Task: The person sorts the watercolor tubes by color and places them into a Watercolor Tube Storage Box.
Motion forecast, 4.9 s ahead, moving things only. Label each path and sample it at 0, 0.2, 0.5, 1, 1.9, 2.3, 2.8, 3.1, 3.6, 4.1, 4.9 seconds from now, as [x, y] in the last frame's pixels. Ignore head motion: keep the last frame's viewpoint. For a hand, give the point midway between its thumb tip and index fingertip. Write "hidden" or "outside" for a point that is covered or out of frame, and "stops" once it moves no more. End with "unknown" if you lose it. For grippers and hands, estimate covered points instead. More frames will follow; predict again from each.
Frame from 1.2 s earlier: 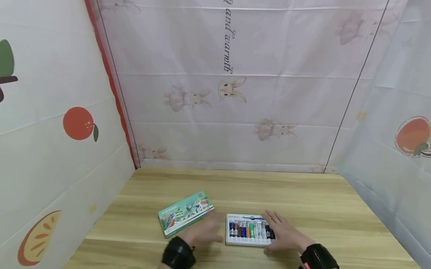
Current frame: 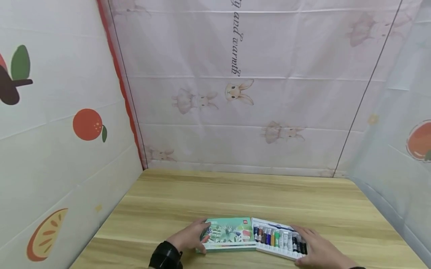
white tray of watercolor tubes: [279, 239] [279, 239] [280, 237] [283, 238] [283, 238] [279, 238] [273, 238] [270, 238] [267, 237] [264, 237] [263, 237]
right hand: [288, 242] [287, 240] [287, 239] [291, 227] [305, 234] [301, 235] [296, 234] [293, 234] [290, 233] [287, 233] [281, 232]

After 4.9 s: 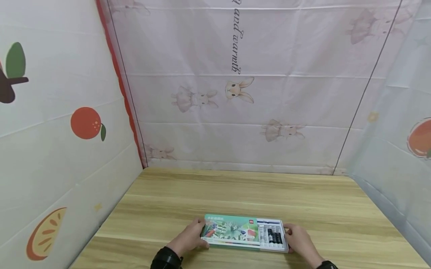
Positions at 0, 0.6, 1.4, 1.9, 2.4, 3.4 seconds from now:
green watercolor box sleeve: [231, 232] [231, 232] [231, 231] [231, 231] [243, 229] [253, 230]
white tray of watercolor tubes: [263, 235] [265, 234] [264, 235] [262, 234] [272, 233] hidden
left hand: [206, 232] [205, 232] [206, 232] [206, 232] [216, 230] [228, 230]
right hand: [281, 230] [275, 230] [266, 229] [261, 228] [269, 227] [274, 227]

